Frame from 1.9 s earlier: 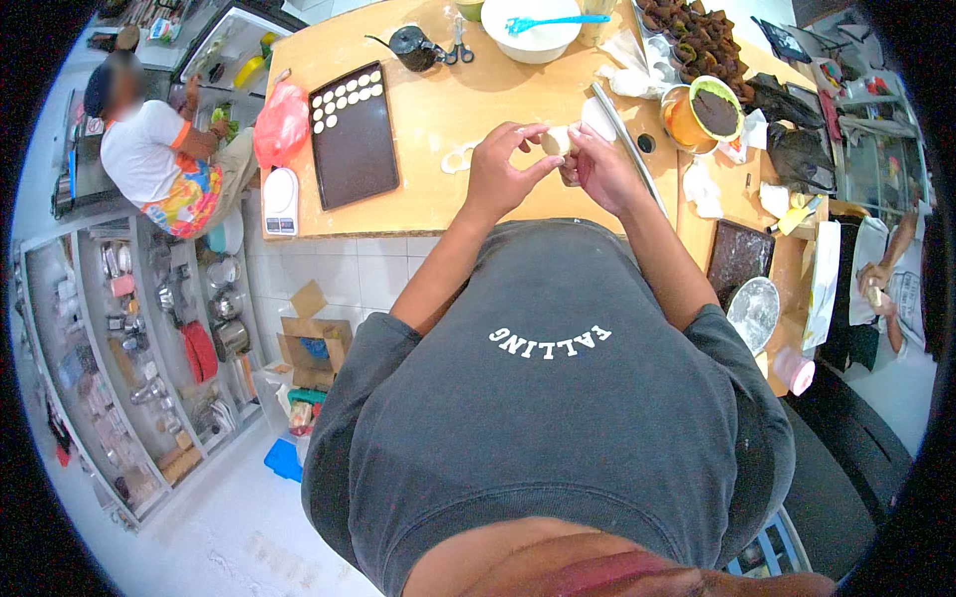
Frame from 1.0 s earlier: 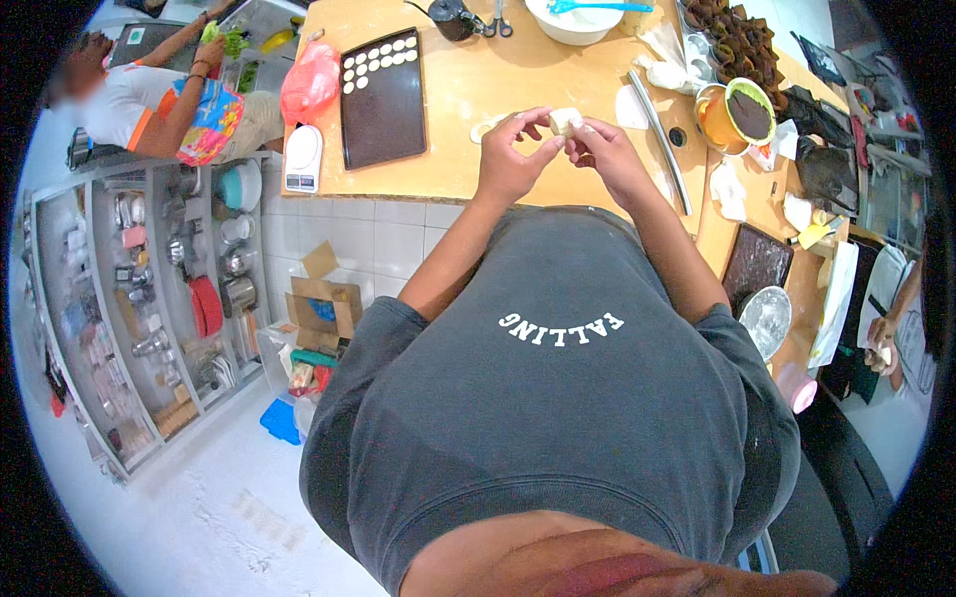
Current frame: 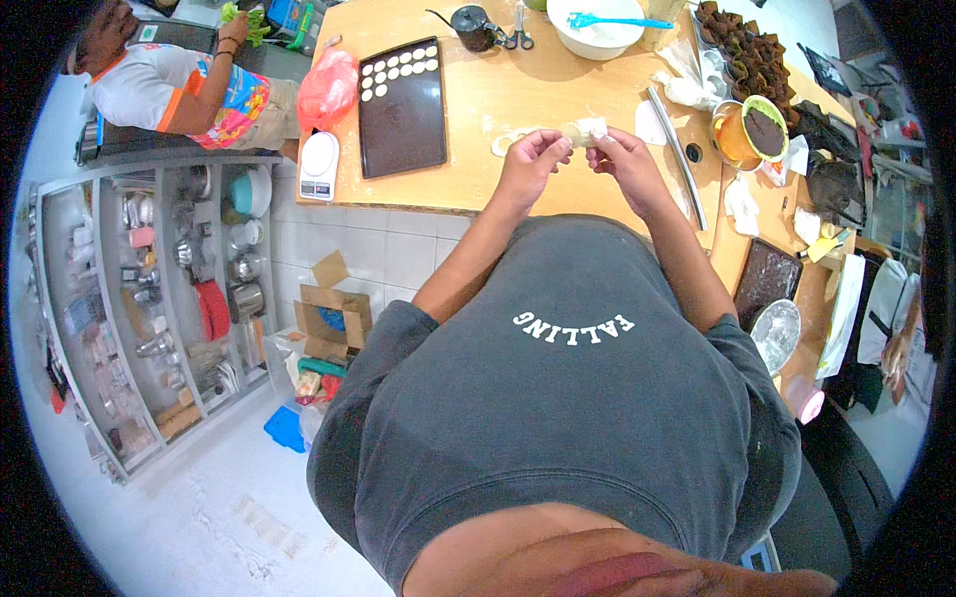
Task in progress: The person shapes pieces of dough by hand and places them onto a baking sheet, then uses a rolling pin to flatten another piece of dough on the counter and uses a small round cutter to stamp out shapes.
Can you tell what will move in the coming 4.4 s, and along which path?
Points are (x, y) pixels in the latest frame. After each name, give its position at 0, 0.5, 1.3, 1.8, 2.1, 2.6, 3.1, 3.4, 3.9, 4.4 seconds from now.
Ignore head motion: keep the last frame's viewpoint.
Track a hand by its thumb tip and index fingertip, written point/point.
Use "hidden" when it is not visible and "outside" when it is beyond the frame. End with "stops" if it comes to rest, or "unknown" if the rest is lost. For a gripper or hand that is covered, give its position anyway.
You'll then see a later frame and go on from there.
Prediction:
small round dough disc: (574, 134) (456, 121) (407, 97) (400, 94) (402, 89) (401, 88) (401, 89) (394, 88) stops
small round ring cutter: (593, 131) (481, 119) (439, 143) (438, 151) (440, 157) (439, 159) (446, 164) (451, 163) (549, 160) (588, 152)
left hand: (563, 141)/(567, 141) (461, 133)/(464, 130) (414, 101)/(411, 103) (411, 104)/(403, 90) (413, 100)/(407, 88) (411, 99)/(405, 88) (411, 100)/(405, 88) (407, 106)/(400, 89) (468, 171)/(468, 155) (499, 164)/(497, 158)
right hand: (595, 136)/(583, 144) (498, 126)/(487, 136) (464, 151)/(457, 163) (460, 162)/(456, 169) (461, 171)/(457, 177) (461, 173)/(457, 180) (466, 179)/(462, 184) (470, 177)/(466, 186) (554, 169)/(556, 171) (601, 173)/(608, 165)

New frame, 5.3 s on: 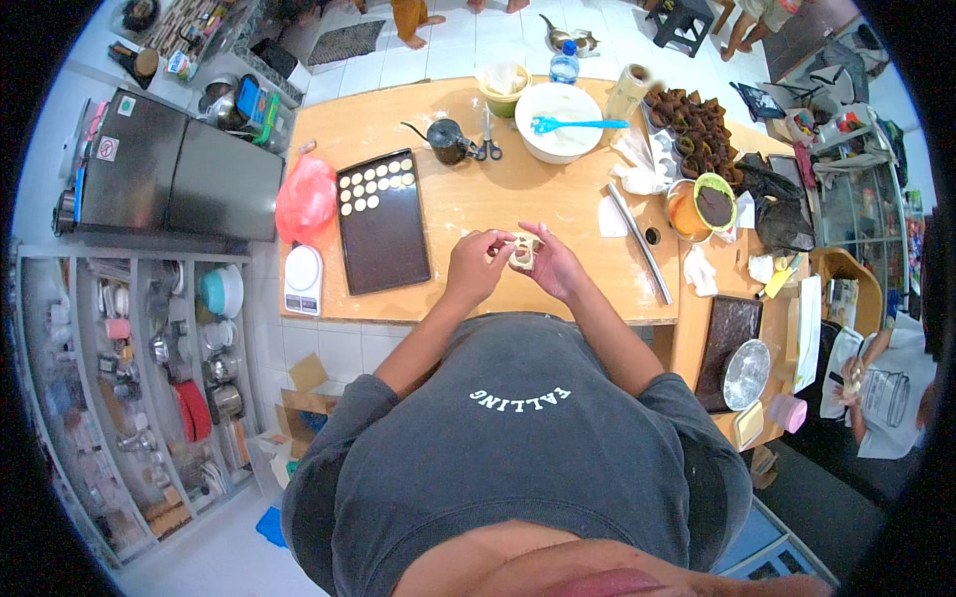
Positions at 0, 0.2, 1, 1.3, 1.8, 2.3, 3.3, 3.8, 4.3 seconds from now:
piece of scrap dough: (521, 251) (507, 254) (479, 241) (515, 252) (617, 246) (661, 255) (477, 306) (467, 250) (404, 260)
left hand: (512, 248)/(509, 239) (492, 254)/(486, 234) (390, 263)/(391, 254) (422, 267)/(422, 259) (521, 268)/(520, 261) (556, 282)/(555, 275) (450, 255)/(475, 268) (412, 264)/(395, 228) (382, 237)/(411, 242)
right hand: (542, 226)/(520, 224) (521, 235)/(508, 236) (486, 213)/(485, 213) (546, 208)/(527, 238) (627, 224)/(616, 211) (687, 224)/(668, 236) (556, 249)/(532, 262) (486, 217)/(474, 237) (396, 263)/(409, 234)

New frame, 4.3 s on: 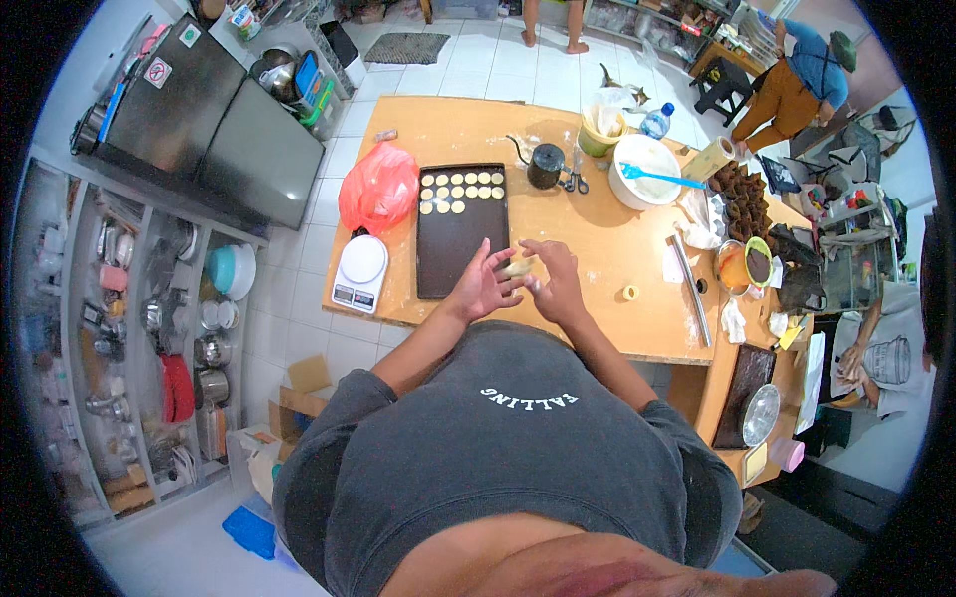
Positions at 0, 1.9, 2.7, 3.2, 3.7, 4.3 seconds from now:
piece of scrap dough: (518, 269) (633, 284) (559, 260) (554, 271) (549, 282) (628, 297)
left hand: (490, 243)/(518, 253) (646, 276)/(638, 264) (565, 276)/(561, 240) (525, 255)/(509, 225) (540, 245)/(556, 265) (627, 278)/(622, 272)
right hand: (525, 269)/(533, 244) (683, 278)/(670, 281) (587, 263)/(568, 270) (570, 255)/(559, 274) (616, 259)/(604, 249) (748, 296)/(765, 267)

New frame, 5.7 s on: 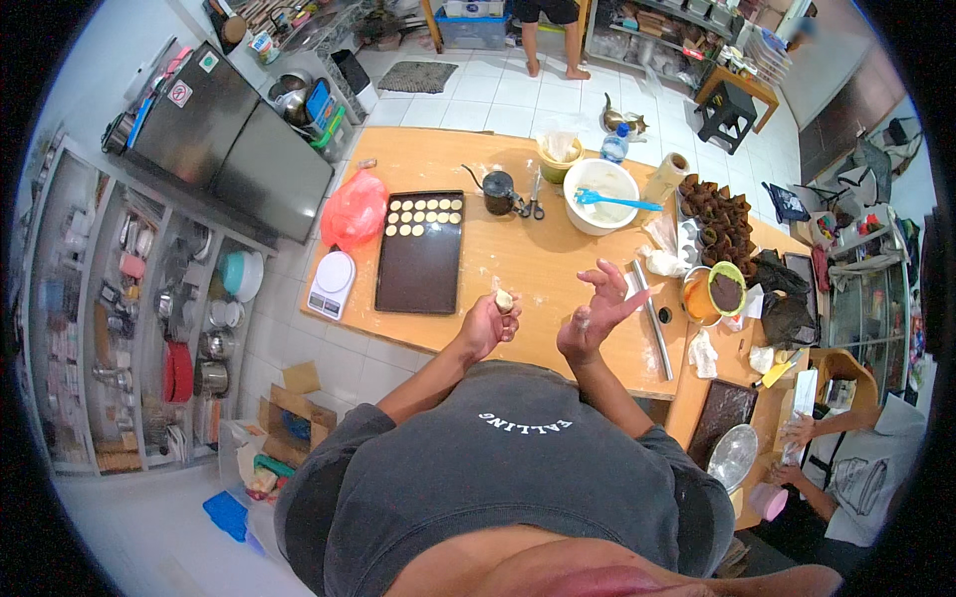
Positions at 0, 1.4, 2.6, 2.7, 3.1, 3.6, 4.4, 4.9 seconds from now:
piece of scrap dough: (503, 300) hidden (548, 319) (527, 312) (447, 301) hidden hidden hidden
left hand: (500, 291)/(514, 300) (548, 313)/(538, 272) (548, 310)/(548, 286) (526, 302)/(524, 281) (443, 277)/(453, 277) (461, 280)/(459, 260) (597, 320)/(604, 294) (615, 336)/(609, 289)
right hand: (578, 310)/(651, 286) (601, 282)/(584, 289) (592, 297)/(569, 304) (577, 293)/(557, 300) (532, 293)/(516, 298) (538, 289)/(521, 294) (618, 299)/(590, 304) (636, 306)/(618, 323)

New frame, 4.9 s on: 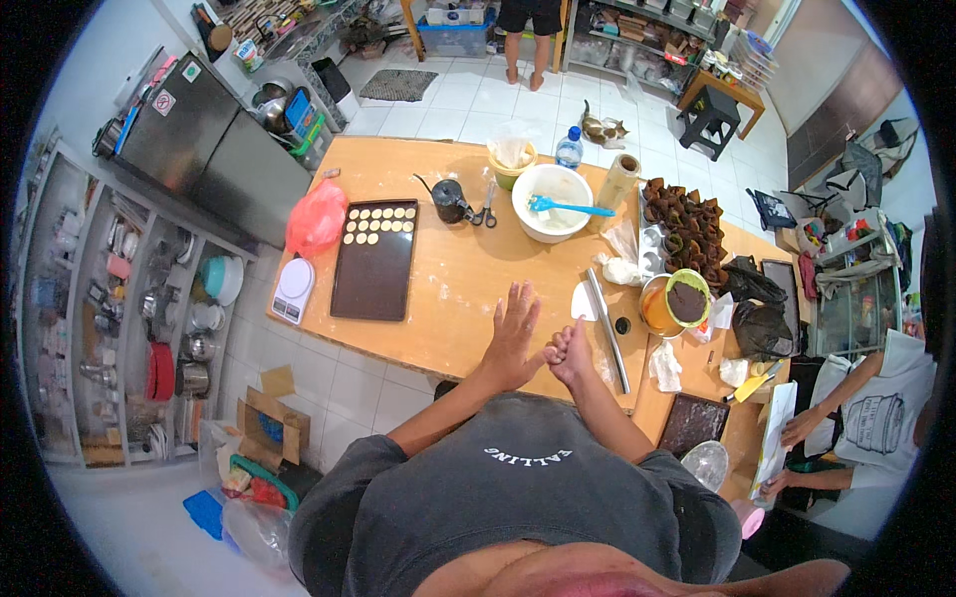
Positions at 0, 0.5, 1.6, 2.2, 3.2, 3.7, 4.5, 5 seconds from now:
piece of scrap dough: hidden (437, 322) (452, 323) hidden (444, 332) (423, 303) hidden hidden
left hand: (548, 347)/(537, 298) (429, 293)/(448, 306) (415, 303)/(433, 307) (464, 319)/(473, 345) (451, 337)/(452, 321) (431, 303)/(437, 308) (446, 299)/(470, 311) (488, 303)/(492, 325)
right hand: (583, 315)/(562, 333) (477, 301)/(466, 294) (462, 304)/(450, 309) (544, 318)/(528, 324) (508, 352)/(528, 331) (466, 319)/(477, 320) (501, 293)/(476, 308) (566, 319)/(554, 324)

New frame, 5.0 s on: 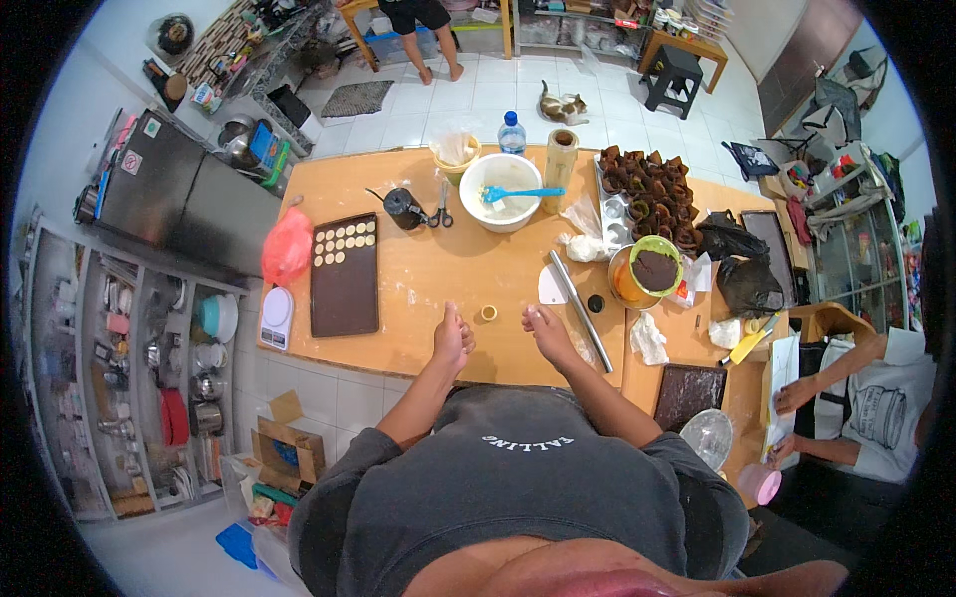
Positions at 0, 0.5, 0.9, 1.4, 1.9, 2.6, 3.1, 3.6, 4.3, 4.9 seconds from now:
small round ring cutter: (488, 312) (487, 318) (416, 330) (348, 321) stops
piece of scrap dough: hidden hidden hidden hidden hidden hidden (444, 345) (408, 321) (438, 315) (479, 330)
left hand: (450, 302)/(457, 323) (434, 345)/(434, 335) (420, 348)/(423, 343) (394, 357)/(398, 363) (407, 367)/(406, 363) (421, 350)/(421, 345) (442, 346)/(448, 348) (405, 317)/(414, 325) (435, 318)/(440, 315) (477, 331)/(463, 331)
right hand: (530, 306)/(521, 313) (499, 350)/(496, 328) (457, 342)/(457, 316) (420, 352)/(417, 329) (419, 360)/(418, 335) (470, 350)/(469, 336) (498, 348)/(492, 331) (480, 317)/(475, 299) (478, 323)/(487, 310) (558, 327)/(567, 313)

